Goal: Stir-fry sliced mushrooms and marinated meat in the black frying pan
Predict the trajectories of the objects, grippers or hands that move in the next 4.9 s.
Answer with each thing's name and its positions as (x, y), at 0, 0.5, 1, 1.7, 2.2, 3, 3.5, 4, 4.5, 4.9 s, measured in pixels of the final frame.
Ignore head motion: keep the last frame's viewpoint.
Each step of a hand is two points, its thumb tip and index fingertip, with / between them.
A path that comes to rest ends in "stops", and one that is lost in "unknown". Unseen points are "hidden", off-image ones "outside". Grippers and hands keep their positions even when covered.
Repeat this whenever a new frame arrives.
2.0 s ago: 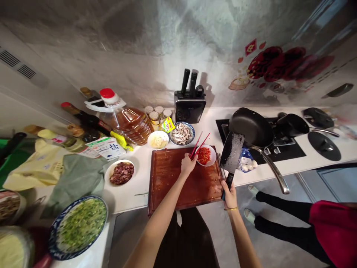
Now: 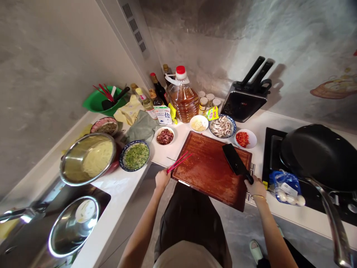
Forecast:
black cleaver: (235, 162) (237, 165) (249, 202) (145, 237) (110, 235) (103, 232) (54, 256) outside outside (37, 254)
pair of red chopsticks: (177, 162) (174, 161) (152, 194) outside outside outside outside outside outside outside
brown wooden cutting board: (212, 169) (213, 172) (208, 210) outside (79, 265) (88, 256) outside stops
left hand: (171, 169)/(170, 172) (173, 169)/(174, 177) (152, 206)/(157, 210) outside outside unknown
right hand: (247, 180)/(250, 177) (251, 183)/(250, 176) (259, 225)/(262, 220) (155, 265)/(164, 247) (111, 262)/(126, 245) (105, 266)/(115, 252) outside (30, 264)/(34, 264) (30, 259)/(39, 251) (59, 249)/(59, 244)

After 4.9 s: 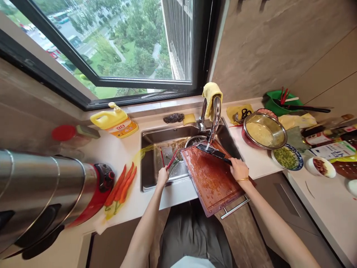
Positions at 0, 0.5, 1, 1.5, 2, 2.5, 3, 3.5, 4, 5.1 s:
black cleaver: (212, 152) (219, 155) (204, 145) (194, 134) (198, 140) (202, 145) (198, 146) (211, 150) (273, 170) outside
left hand: (168, 169)/(169, 167) (188, 171)/(190, 168) (195, 149)/(197, 148) (204, 144)/(200, 138) (206, 146)/(200, 139) (184, 142)/(184, 142) (212, 154)/(215, 147) (188, 147)/(187, 146) (259, 167)/(266, 158) unknown
right hand: (232, 164)/(229, 160) (229, 169)/(230, 168) (215, 154)/(214, 159) (207, 144)/(205, 149) (213, 151)/(213, 156) (214, 157)/(216, 152) (215, 157)/(217, 155) (225, 165)/(228, 164) (305, 196)/(305, 196) outside

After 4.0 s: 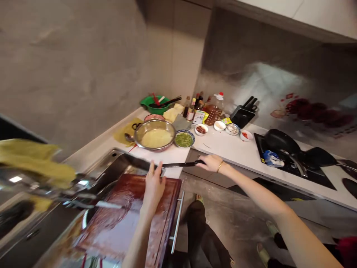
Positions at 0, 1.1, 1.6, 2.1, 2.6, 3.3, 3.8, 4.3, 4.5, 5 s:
black cleaver: (176, 165) (252, 100) (251, 100) hidden hidden hidden hidden hidden hidden hidden
brown wooden cutting board: (131, 222) (131, 222) (131, 222) (131, 222) (131, 222) (144, 215) (137, 213) (137, 210) stops
chrome pull-out faucet head: (84, 201) (84, 201) (84, 201) (84, 201) (84, 201) (115, 207) (97, 235) (120, 204) (116, 216) (118, 209)
right hand: (198, 165)/(200, 162) (245, 87)/(249, 87) (243, 92)/(247, 92) (225, 120)/(223, 120) (109, 206)/(103, 195) (113, 219)/(113, 211) (99, 250)/(100, 236) (126, 216)/(120, 210) (123, 225)/(119, 218) (125, 222)/(119, 215)

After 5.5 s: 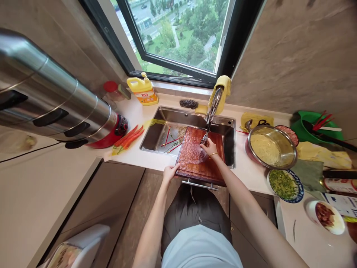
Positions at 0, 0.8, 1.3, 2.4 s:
chrome pull-out faucet head: (205, 138) (206, 126) stops
left hand: (180, 164)/(180, 170) (179, 166)/(178, 173) (174, 165)/(171, 165) (186, 144)/(186, 147)
right hand: (201, 145)/(203, 141) (210, 127)/(211, 126) (224, 114)/(221, 115) (205, 183)/(206, 186)

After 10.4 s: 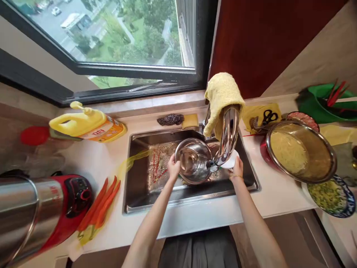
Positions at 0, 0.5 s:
steel basin with red outside: (194, 161) (206, 162)
small empty white bowl: (229, 159) (209, 155)
left hand: (178, 161)/(178, 152) (184, 157)/(184, 154)
right hand: (236, 156)/(235, 157) (213, 153)/(217, 146)

